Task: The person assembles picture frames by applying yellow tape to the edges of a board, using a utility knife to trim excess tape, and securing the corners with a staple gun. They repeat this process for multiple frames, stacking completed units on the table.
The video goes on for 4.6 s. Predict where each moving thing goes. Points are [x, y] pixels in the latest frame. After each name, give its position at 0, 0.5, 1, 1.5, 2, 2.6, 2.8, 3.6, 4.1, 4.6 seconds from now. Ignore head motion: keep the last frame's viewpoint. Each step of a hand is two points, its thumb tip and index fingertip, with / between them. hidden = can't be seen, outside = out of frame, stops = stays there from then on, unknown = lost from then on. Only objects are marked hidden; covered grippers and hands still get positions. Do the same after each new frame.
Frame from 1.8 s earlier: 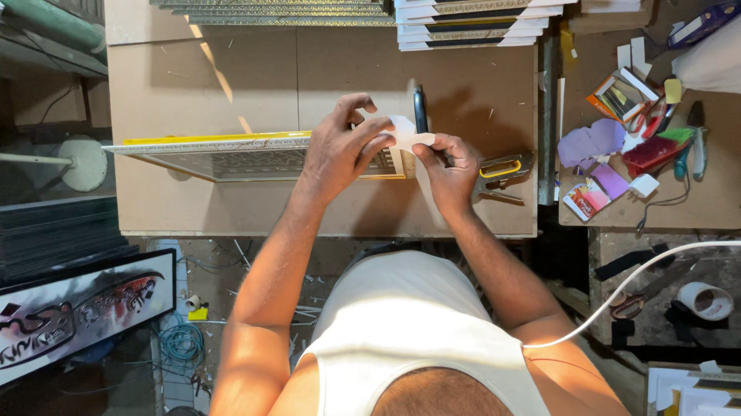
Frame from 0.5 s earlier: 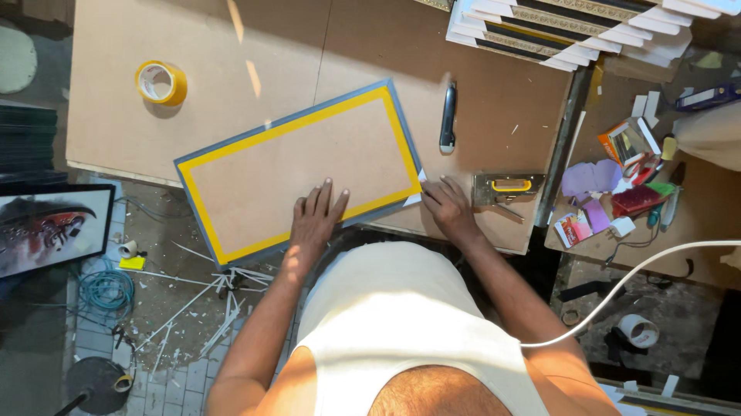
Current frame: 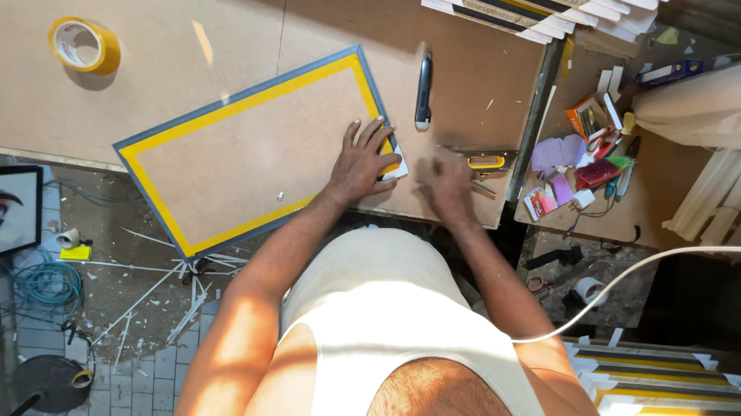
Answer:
picture frame with yellow-taped back: [257, 150] [254, 154] [250, 156] [257, 155] [213, 182] [430, 247] [390, 201] [348, 168] [347, 207] [427, 274]
metal staple gun with yellow handle: [484, 168] [440, 184] [416, 184] [443, 170] [459, 168] stops
white paper corner protector: hidden hidden hidden hidden hidden hidden [577, 149] [564, 104] [544, 39] [500, 115]
left hand: [394, 183]/[397, 162] [396, 183]/[397, 163] [397, 183]/[396, 162] [306, 156]/[270, 124] [100, 277]/[66, 267] [384, 288]/[361, 307] [341, 241]/[321, 245] [403, 99]/[351, 57] [460, 121]/[457, 80] [531, 181]/[552, 142]
right hand: [418, 189]/[423, 164] [432, 192]/[447, 189] [404, 188]/[425, 191] [415, 188]/[439, 167] [385, 177]/[379, 160] [519, 148]/[538, 142] [546, 159]/[558, 152] [560, 113]/[562, 114] [606, 58]/[630, 29] [495, 106]/[533, 81]

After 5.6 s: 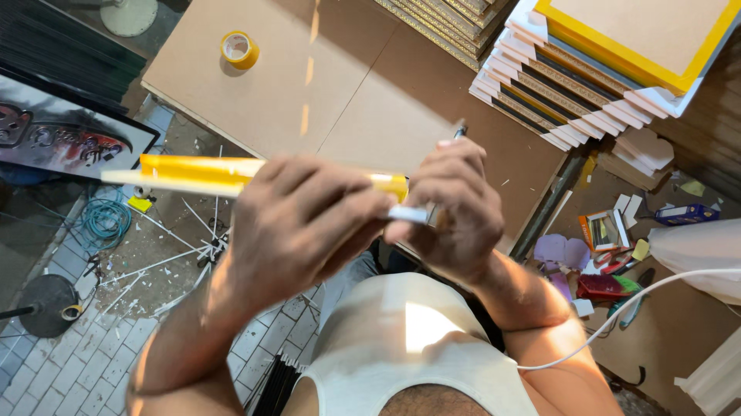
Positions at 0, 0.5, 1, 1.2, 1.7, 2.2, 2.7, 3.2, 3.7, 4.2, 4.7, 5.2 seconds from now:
picture frame with yellow-taped back: [255, 179] [311, 180] [309, 157] [318, 164] [318, 172] [322, 171] [316, 173] [286, 151] [335, 157] [286, 131] [308, 127] [301, 134]
metal staple gun with yellow handle: [455, 226] [455, 226] [455, 226] [455, 220] [432, 232] [429, 231] [475, 225] stops
white paper corner protector: [410, 214] [388, 251] [405, 220] [409, 219] [404, 219] [404, 218] [397, 218] hidden hidden hidden hidden hidden
white paper corner protector: hidden hidden hidden hidden hidden hidden hidden hidden [570, 253] [536, 209] [434, 164] [434, 168]
left hand: [395, 226]/[389, 194] [311, 266]/[327, 234] [398, 244]/[406, 210] [411, 232]/[409, 213] [407, 227]/[404, 214] [408, 229]/[405, 214] [294, 186]/[255, 177] [327, 164]/[313, 154] [338, 159]/[325, 154] [417, 178]/[420, 162] [427, 161]/[431, 136] [419, 166]/[427, 151]
right hand: [379, 236]/[411, 198] [401, 248]/[406, 253] [414, 225]/[407, 217] [427, 232]/[429, 211] [419, 238]/[440, 240] [408, 235]/[432, 237] [394, 247]/[393, 223] [431, 220]/[441, 202] [547, 258]/[569, 256] [549, 222]/[551, 220] [441, 181]/[451, 178] [436, 178]/[451, 176]

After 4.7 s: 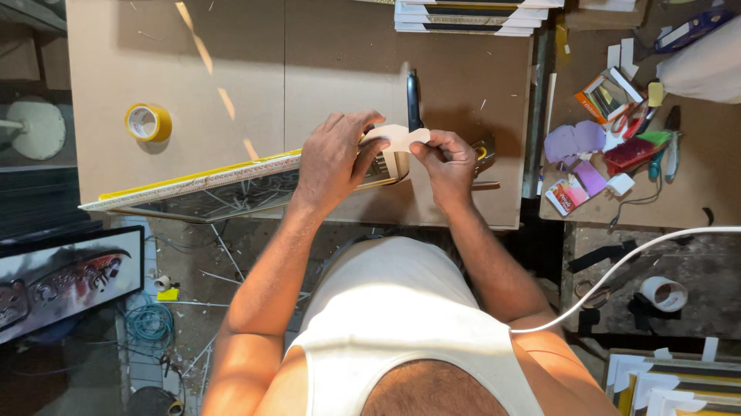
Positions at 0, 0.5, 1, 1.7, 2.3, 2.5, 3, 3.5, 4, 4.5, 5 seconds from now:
picture frame with yellow-taped back: [249, 185] [248, 191] [239, 224] [272, 200] [277, 196] [276, 199] [274, 200] [278, 199] [252, 208] [234, 294] [311, 200]
metal staple gun with yellow handle: [483, 159] [483, 159] [483, 159] [483, 159] [463, 168] [467, 180] [428, 194] [434, 186] [456, 173] stops
white paper corner protector: hidden hidden hidden [164, 208] [173, 209] [176, 210] [176, 211] [174, 211] [105, 209] outside [41, 405]
white paper corner protector: [397, 138] [399, 144] [393, 191] [389, 188] [400, 186] [403, 185] [402, 185] [398, 186] hidden hidden hidden
left hand: [389, 144]/[377, 117] [383, 152]/[383, 133] [343, 223]/[341, 180] [308, 230]/[309, 207] [400, 202]/[397, 183] [403, 199]/[399, 182] [403, 198]/[400, 180] [359, 196]/[339, 162] [168, 270]/[133, 257] [304, 315]/[275, 330] [298, 233]/[263, 221]
right hand: [414, 146]/[423, 137] [408, 151]/[422, 141] [394, 197]/[408, 180] [398, 193]/[394, 189] [441, 202]/[441, 166] [457, 202]/[462, 180] [413, 202]/[434, 201] [412, 202]/[439, 187] [387, 202]/[383, 193] [416, 177]/[418, 156] [565, 147]/[571, 138]

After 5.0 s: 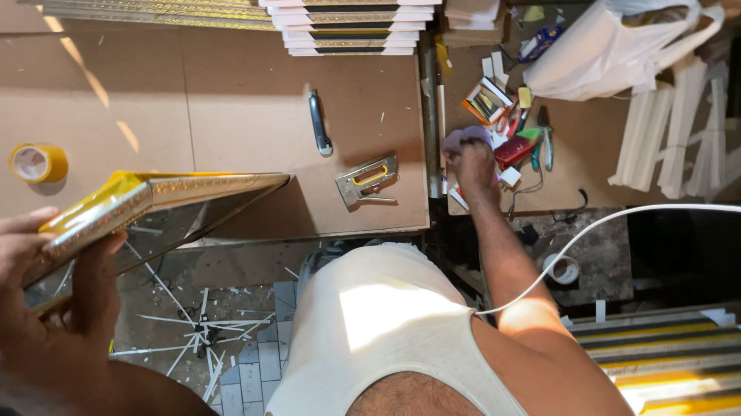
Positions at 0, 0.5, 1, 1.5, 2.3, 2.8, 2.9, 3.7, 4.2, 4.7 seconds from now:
picture frame with yellow-taped back: [156, 225] [98, 241] outside outside outside [60, 379] [88, 326] [155, 244] [159, 243] [162, 245]
metal staple gun with yellow handle: [367, 181] [367, 181] [367, 181] [367, 181] [367, 181] [367, 181] [367, 181] [359, 183] [346, 206] [335, 212]
white paper corner protector: outside outside outside outside outside outside outside [258, 310] stops
white paper corner protector: hidden hidden hidden hidden hidden [116, 188] [95, 161] hidden hidden hidden
white paper corner protector: [465, 141] [444, 152] [245, 128] [138, 152] [170, 316] [196, 396] [224, 343] [282, 232] stops
left hand: [145, 258]/[96, 251] [154, 210]/[85, 200] [118, 197]/[37, 178] [76, 193]/outside [152, 342]/[104, 314] [205, 396]/[195, 375] [226, 361]/[213, 333] [314, 227]/[301, 213] stops
right hand: [453, 150]/[457, 142] [466, 121]/[463, 131] [325, 122]/[330, 105] [201, 147]/[207, 126] [203, 327]/[215, 266] [293, 309]/[292, 313] [299, 279]/[293, 289] [329, 225]/[318, 207] [332, 225]/[349, 210] [318, 229]/[340, 217]

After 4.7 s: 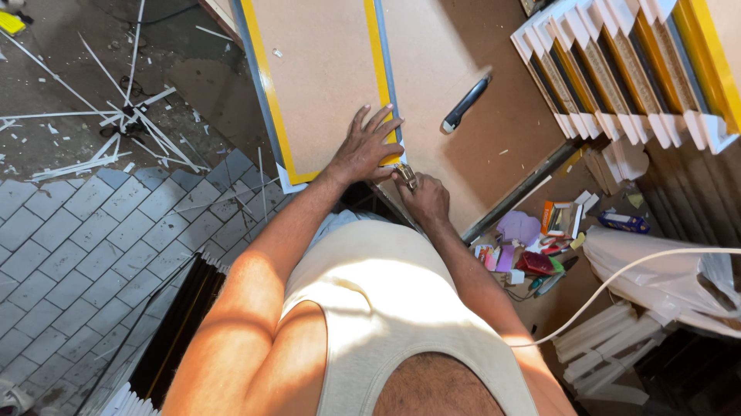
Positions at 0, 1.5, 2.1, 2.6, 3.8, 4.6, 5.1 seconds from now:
picture frame with yellow-taped back: [318, 64] outside outside outside outside stops
yellow tape roll: outside outside outside outside outside [266, 26] [229, 47]
metal staple gun with yellow handle: [408, 177] [457, 191] stops
white paper corner protector: [287, 185] outside outside hidden hidden outside hidden
white paper corner protector: [396, 159] [627, 25] outside outside outside stops
left hand: [396, 175]/[398, 155] [245, 62]/[242, 46] outside outside outside outside outside
right hand: [393, 178]/[411, 186] outside outside outside/[700, 114] outside outside outside

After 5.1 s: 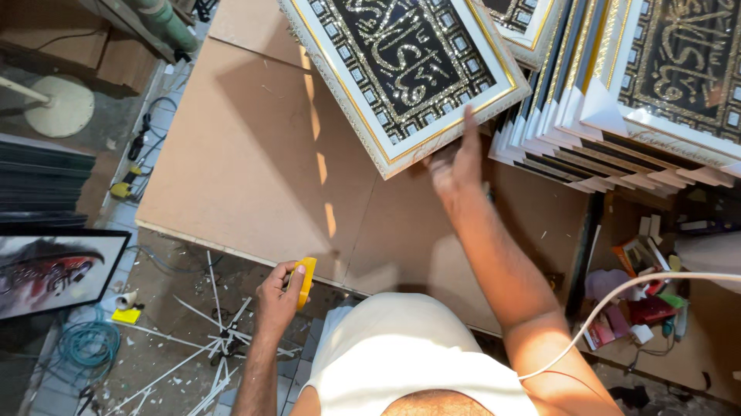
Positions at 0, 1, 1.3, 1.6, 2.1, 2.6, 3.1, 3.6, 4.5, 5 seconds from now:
gold calligraphy picture frame: [399, 58] [380, 178] [357, 242] [333, 275] [355, 277] stops
yellow tape roll: [301, 282] [366, 371] [382, 374] [390, 357] [416, 327] [429, 324] [409, 340] [408, 332] [406, 332] [406, 324]
left hand: [302, 269]/[303, 267] [367, 388]/[362, 382] [383, 394]/[374, 389] [394, 380]/[383, 375] [428, 346]/[416, 340] [443, 343]/[425, 331] [417, 343]/[412, 334] [412, 332]/[407, 330] [408, 328]/[406, 329] [412, 325]/[407, 336]
right hand: [464, 114]/[453, 115] [443, 227]/[452, 201] [438, 256]/[425, 240] [425, 286]/[395, 286] [428, 338]/[417, 326] [438, 299]/[441, 295] [445, 238]/[447, 234] [443, 239]/[445, 235] [433, 349]/[409, 329] [472, 219]/[489, 196]

